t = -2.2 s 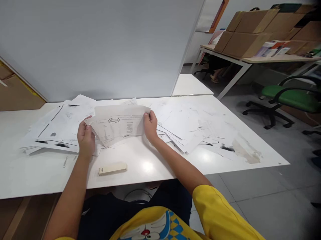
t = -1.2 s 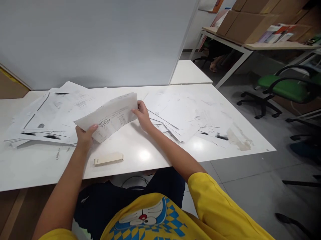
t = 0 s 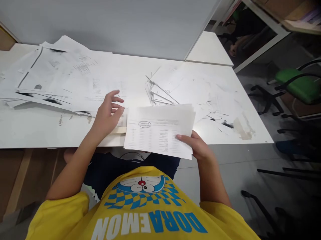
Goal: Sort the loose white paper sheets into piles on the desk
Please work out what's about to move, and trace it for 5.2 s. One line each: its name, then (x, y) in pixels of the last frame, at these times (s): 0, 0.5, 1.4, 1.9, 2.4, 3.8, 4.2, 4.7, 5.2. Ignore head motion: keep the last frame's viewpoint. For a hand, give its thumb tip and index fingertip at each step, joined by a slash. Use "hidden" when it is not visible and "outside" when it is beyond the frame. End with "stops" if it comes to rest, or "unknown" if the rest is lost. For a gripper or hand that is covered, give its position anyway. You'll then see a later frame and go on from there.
printed paper sheets with oval stamp: (160, 131) (160, 139) (149, 144) (187, 88) (178, 92) stops
printed paper sheets with oval stamp: (98, 87) (98, 87) (98, 87) (98, 87) (104, 91) (106, 74) (105, 77) (110, 80) (111, 87)
cream stapler: (116, 131) (123, 131) (117, 131) (114, 131) stops
left hand: (122, 109)/(122, 93) (126, 119)/(129, 112) (126, 123)/(135, 112) (107, 117)/(108, 105) (85, 101)/(70, 89) (93, 81)/(81, 65) (76, 84)/(65, 77) (94, 96)/(83, 81) (82, 91)/(78, 88)
right hand: (175, 135)/(168, 129) (176, 142)/(169, 135) (164, 143)/(159, 141) (195, 97)/(192, 96) (146, 95)/(152, 79) (127, 96)/(136, 78) (147, 76)/(142, 70) (145, 76)/(144, 71) (145, 83)/(144, 80)

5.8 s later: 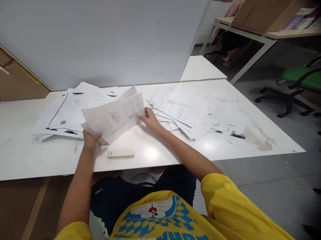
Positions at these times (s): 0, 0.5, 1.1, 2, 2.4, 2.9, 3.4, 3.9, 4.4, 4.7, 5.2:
printed paper sheets with oval stamp: (115, 116) (115, 120) (116, 121) (116, 121) (118, 123) (131, 130) (165, 152) (165, 164) (161, 161) (160, 163) (190, 118)
cream stapler: (121, 154) (121, 154) (121, 154) (121, 154) (121, 154) (121, 154) (129, 151) (131, 152) (133, 153) (130, 153) (128, 154)
left hand: (100, 133)/(95, 119) (104, 133)/(97, 119) (106, 129)/(96, 123) (103, 124)/(98, 121) (104, 125)/(101, 122) (114, 128)/(112, 122) (134, 132)/(127, 115) (133, 133)/(131, 120) (131, 136)/(137, 123) (129, 137)/(135, 127) (132, 135)/(134, 127)
right hand: (137, 115)/(139, 108) (137, 115)/(139, 110) (135, 119)/(135, 111) (138, 119)/(137, 118) (137, 119)/(134, 119) (149, 131)/(146, 128) (184, 158)/(178, 156) (183, 170)/(177, 167) (178, 166)/(173, 162) (179, 166)/(173, 164) (197, 128)/(196, 127)

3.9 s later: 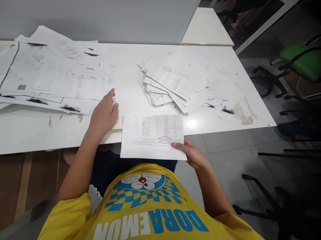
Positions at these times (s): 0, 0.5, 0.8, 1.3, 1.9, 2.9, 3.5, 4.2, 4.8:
printed paper sheets with oval stamp: (153, 137) (149, 136) (149, 136) (184, 89) (182, 83) (179, 87) stops
cream stapler: (116, 127) (119, 128) (115, 128) (114, 129) (114, 131) (117, 134) stops
left hand: (118, 105)/(115, 89) (116, 110)/(123, 95) (113, 110)/(121, 99) (117, 108)/(119, 100) (121, 112)/(120, 100) (122, 113)/(121, 102) (122, 112)/(124, 114) stops
right hand: (170, 143)/(164, 140) (166, 139)/(160, 136) (167, 139)/(161, 137) (188, 102)/(187, 102) (186, 94)/(189, 90) (183, 97)/(189, 84) (141, 102)/(135, 100) (139, 106)/(134, 105) (139, 106)/(134, 106)

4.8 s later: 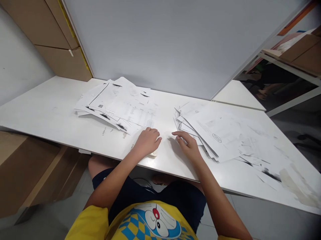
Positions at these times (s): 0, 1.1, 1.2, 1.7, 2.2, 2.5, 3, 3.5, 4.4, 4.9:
paper sheets with printed table: (130, 110) (130, 112) (131, 112) (130, 112) (130, 110) (130, 110) (130, 111) (129, 116) (132, 116) (136, 118)
cream stapler: (151, 155) (144, 149) stops
left hand: (161, 137)/(159, 138) (107, 108)/(104, 103) (107, 108)/(105, 103) (107, 111)/(106, 102) (105, 109)/(105, 100) (105, 108)/(105, 100) (103, 109)/(105, 102) (105, 110)/(109, 105) (121, 114)/(117, 110) (126, 118)/(114, 115)
right hand: (177, 137)/(171, 135) (147, 128)/(151, 118) (147, 128)/(151, 118) (147, 128)/(151, 119) (148, 128)/(149, 122) (148, 128)/(149, 124) (148, 129)/(150, 124) (147, 129)/(151, 118) (147, 126)/(149, 118) (162, 117)/(161, 108)

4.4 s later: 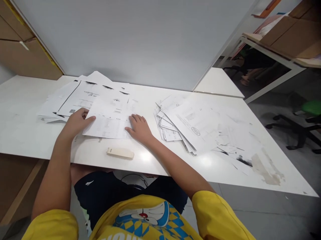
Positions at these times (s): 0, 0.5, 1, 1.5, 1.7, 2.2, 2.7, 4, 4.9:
paper sheets with printed table: (108, 119) (109, 121) (111, 119) (113, 119) (113, 119) (135, 112) (165, 166) stops
cream stapler: (120, 153) (120, 153) (120, 153) (120, 153) (120, 153) (120, 153) (128, 156) (132, 155) (132, 156)
left hand: (95, 118)/(91, 114) (95, 124)/(83, 121) (102, 128)/(94, 121) (101, 130)/(95, 121) (101, 131)/(95, 122) (109, 121)/(104, 109) (128, 136)/(134, 126) (132, 138)/(140, 132) (133, 142)/(144, 138)
right hand: (126, 127)/(128, 118) (139, 117)/(138, 107) (135, 120)/(134, 112) (136, 120)/(133, 116) (137, 120)/(134, 115) (159, 120)/(154, 111) (184, 171)/(182, 162) (180, 172)/(178, 161) (181, 168)/(179, 158)

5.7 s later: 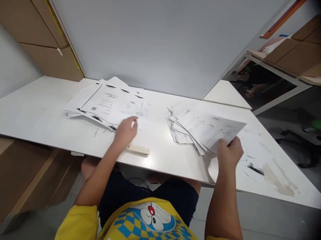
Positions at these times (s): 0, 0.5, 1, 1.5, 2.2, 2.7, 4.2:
paper sheets with printed table: (217, 131) (209, 129) stops
printed paper sheets with oval stamp: (131, 109) (129, 110) (133, 111) (132, 110) (137, 111) (135, 115) (136, 112)
left hand: (135, 121)/(137, 117) (111, 105)/(104, 106) (105, 106)/(98, 100) (104, 107)/(98, 103) (124, 110)/(121, 107) (128, 109)/(124, 109) (128, 111)/(124, 102)
right hand: (219, 139)/(223, 134) (163, 132)/(166, 121) (143, 126)/(148, 120) (143, 128)/(145, 123) (148, 123)/(149, 116) (149, 120)/(155, 111) (159, 118)/(160, 110)

